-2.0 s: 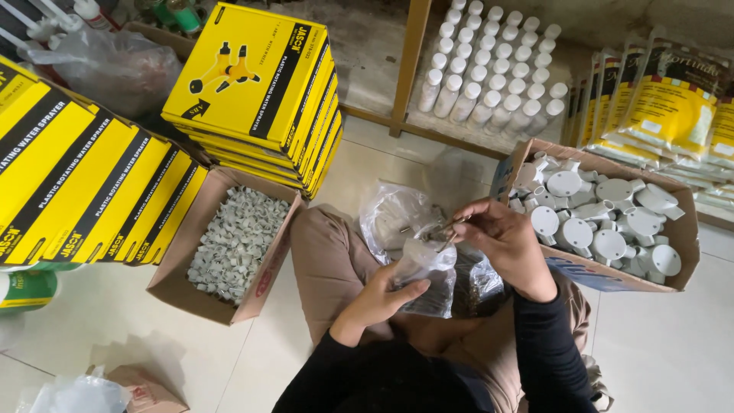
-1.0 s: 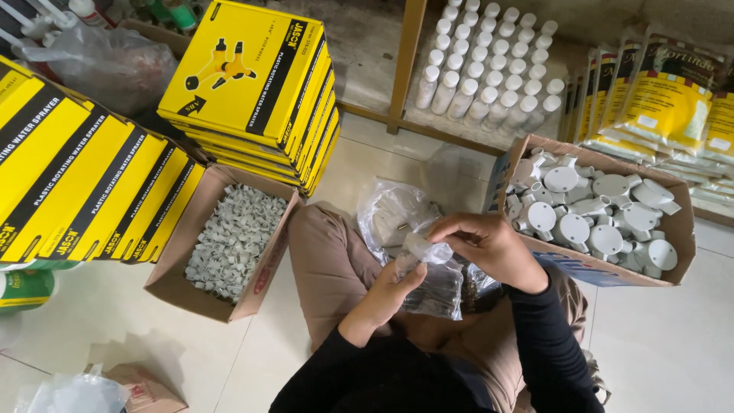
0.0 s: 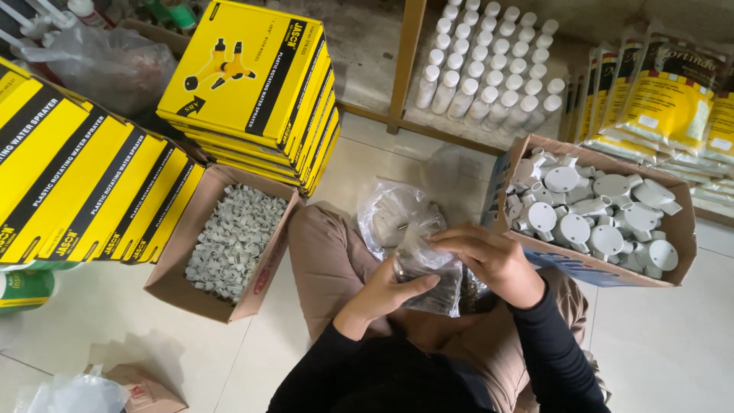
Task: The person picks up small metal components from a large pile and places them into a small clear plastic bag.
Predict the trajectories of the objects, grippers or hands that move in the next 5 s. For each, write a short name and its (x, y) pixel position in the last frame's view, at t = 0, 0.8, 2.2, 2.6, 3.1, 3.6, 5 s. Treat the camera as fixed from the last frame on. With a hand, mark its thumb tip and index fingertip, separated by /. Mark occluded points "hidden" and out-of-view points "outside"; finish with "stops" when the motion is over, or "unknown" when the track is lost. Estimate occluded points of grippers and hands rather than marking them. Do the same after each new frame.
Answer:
small clear plastic bag: (428, 273) (428, 269) (392, 218) (396, 216) (392, 227) (382, 237) (390, 254)
bunch of metal pins: hidden hidden hidden hidden hidden (412, 242) (438, 201)
left hand: (436, 278)/(436, 246) (431, 272)/(433, 249) (406, 232)/(399, 224) (408, 230)/(400, 223) (408, 239)/(400, 232) (391, 249)/(384, 243) (388, 253)/(390, 238)
right hand: (453, 247)/(433, 247) (454, 247)/(447, 253) (419, 262)/(420, 254) (408, 261)/(405, 255) (407, 259)/(412, 259) (412, 242)/(412, 238) (434, 205)/(438, 199)

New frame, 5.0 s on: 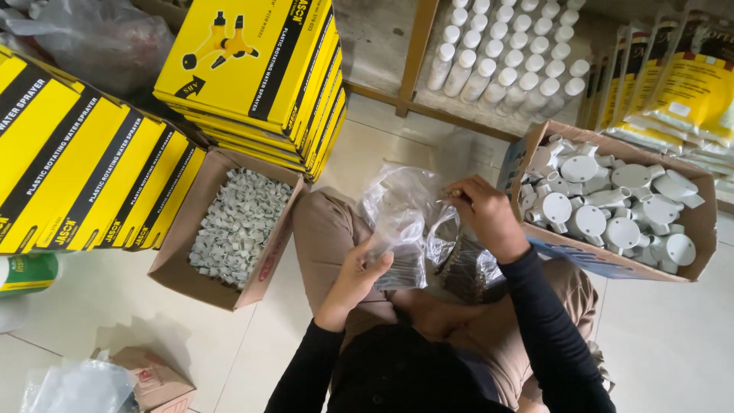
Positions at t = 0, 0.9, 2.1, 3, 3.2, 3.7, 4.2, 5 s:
small clear plastic bag: (399, 252) (432, 266) (423, 266) (397, 243) (386, 226) (393, 211) (384, 216) (389, 237)
bunch of metal pins: (450, 196) (445, 232) (432, 231) hidden hidden hidden hidden hidden
left hand: (397, 252)/(400, 236) (403, 252)/(423, 253) (398, 244)/(423, 223) (405, 252)/(394, 218) (392, 233)/(376, 198) (402, 219)/(387, 185) (390, 224)/(374, 189) (374, 221)/(384, 217)
right hand: (446, 201)/(450, 194) (455, 233)/(439, 229) (446, 251)/(445, 248) (432, 205)/(424, 192) (411, 248)/(409, 231) (413, 249)/(404, 226) (412, 233)/(409, 227) (404, 222)/(408, 216)

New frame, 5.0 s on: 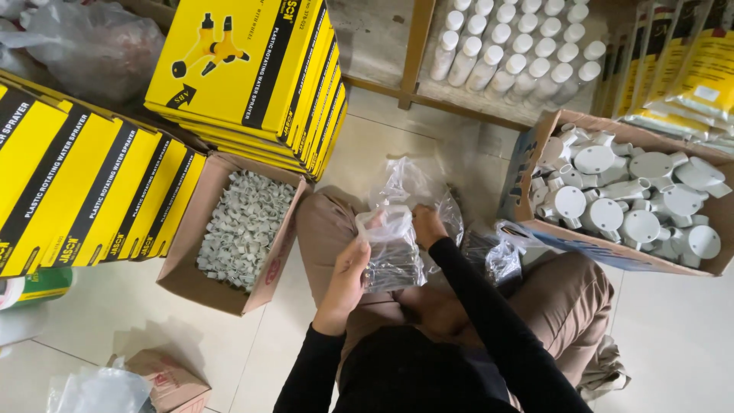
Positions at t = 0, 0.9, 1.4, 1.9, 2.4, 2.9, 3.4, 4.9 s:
small clear plastic bag: (390, 249) (448, 300) (446, 298) (431, 279) (393, 237) (389, 218) (390, 224) (426, 288)
bunch of metal pins: hidden (467, 279) (452, 281) hidden hidden hidden hidden hidden
left hand: (373, 233)/(385, 228) (437, 304)/(452, 261) (438, 307)/(448, 262) (431, 287)/(428, 238) (398, 241)/(388, 215) (394, 225)/(381, 196) (394, 233)/(382, 203) (424, 274)/(419, 239)
right hand: (409, 219)/(413, 212) (479, 299)/(472, 285) (462, 299)/(444, 282) (460, 253)/(441, 243) (417, 251)/(404, 246) (421, 239)/(419, 237) (402, 243)/(404, 231) (439, 270)/(433, 269)

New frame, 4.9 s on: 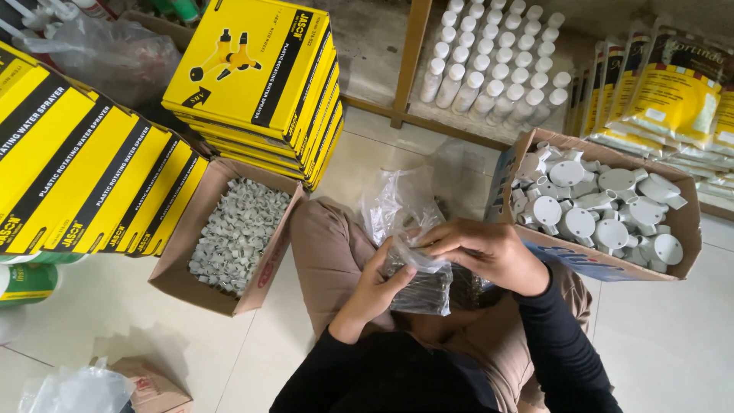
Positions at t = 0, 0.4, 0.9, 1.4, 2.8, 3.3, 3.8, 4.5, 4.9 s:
small clear plastic bag: (420, 278) (420, 269) (423, 275) (402, 257) (387, 239) (389, 245) (386, 246) (419, 268) (425, 283)
left hand: (418, 265)/(414, 233) (414, 259)/(414, 232) (424, 278)/(421, 236) (400, 257)/(403, 246) (385, 241)/(385, 225) (385, 246)/(385, 230) (378, 244)/(380, 228) (411, 264)/(420, 245) (428, 280)/(430, 253)
right hand: (433, 254)/(427, 252) (443, 258)/(442, 255) (463, 254)/(456, 263) (451, 208)/(446, 199) (417, 256)/(426, 246) (424, 255)/(427, 246) (421, 253)/(430, 242) (468, 244)/(451, 234) (453, 259)/(436, 261)

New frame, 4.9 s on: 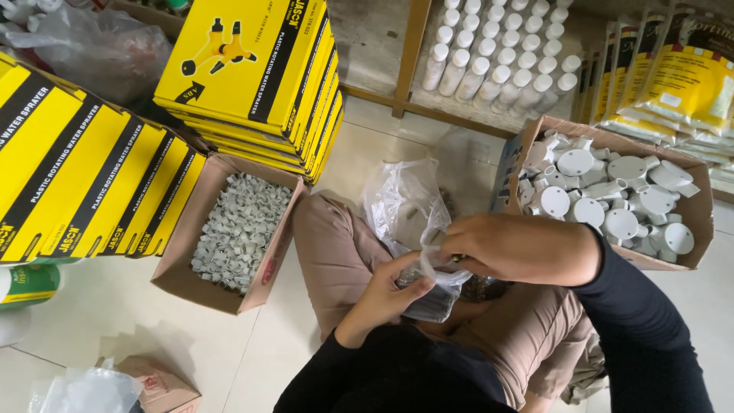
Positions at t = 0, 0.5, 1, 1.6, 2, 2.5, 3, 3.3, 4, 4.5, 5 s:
small clear plastic bag: (432, 286) (423, 274) (389, 252) (386, 239) (386, 239) (385, 245) (383, 259) (388, 265) (418, 269) stops
bunch of metal pins: (447, 258) (418, 244) hidden hidden hidden hidden hidden hidden hidden hidden hidden
left hand: (435, 283)/(437, 255) (423, 266)/(425, 241) (384, 245)/(388, 238) (381, 230)/(385, 223) (381, 230)/(386, 225) (377, 233)/(383, 224) (368, 248)/(370, 233) (378, 254)/(379, 238) (423, 275)/(419, 241) (431, 280)/(422, 239) (423, 272)/(421, 237)
right hand: (462, 263)/(443, 264) (448, 256)/(416, 262) (428, 225)/(422, 221) (418, 261)/(422, 252) (408, 267)/(413, 251) (416, 262)/(420, 255) (407, 279)/(417, 263) (418, 260)/(419, 254) (445, 233)/(431, 231) (453, 261)/(442, 258) (437, 277)/(435, 262)

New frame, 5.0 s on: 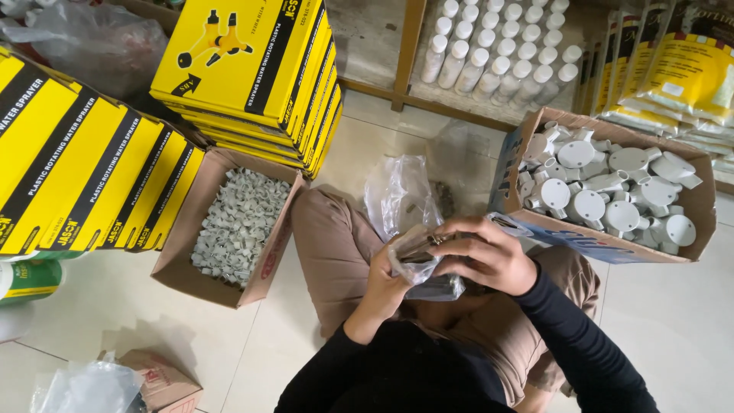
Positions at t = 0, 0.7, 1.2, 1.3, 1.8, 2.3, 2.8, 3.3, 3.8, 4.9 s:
small clear plastic bag: (424, 265) (419, 257) (388, 230) (387, 226) (386, 214) (385, 215) (379, 219) (377, 220) (379, 232) (380, 237)
large clear plastic bag: (401, 196) (401, 196) (412, 202) (414, 208) (417, 224) (415, 215) stops
left hand: (424, 267)/(422, 232) (411, 263)/(425, 225) (380, 234)/(387, 206) (381, 228)/(385, 206) (378, 211)/(385, 193) (376, 210)/(384, 195) (369, 212)/(375, 197) (363, 211)/(375, 198) (368, 220)/(377, 219) (370, 220)/(383, 217)
right hand: (439, 271)/(436, 256) (442, 248)/(441, 241) (444, 238)/(443, 212) (447, 235)/(451, 215) (435, 205)/(451, 205) (439, 197)/(442, 201) (432, 208)/(434, 199) (421, 201)/(422, 204) (419, 216)/(421, 209) (425, 212)/(422, 204)

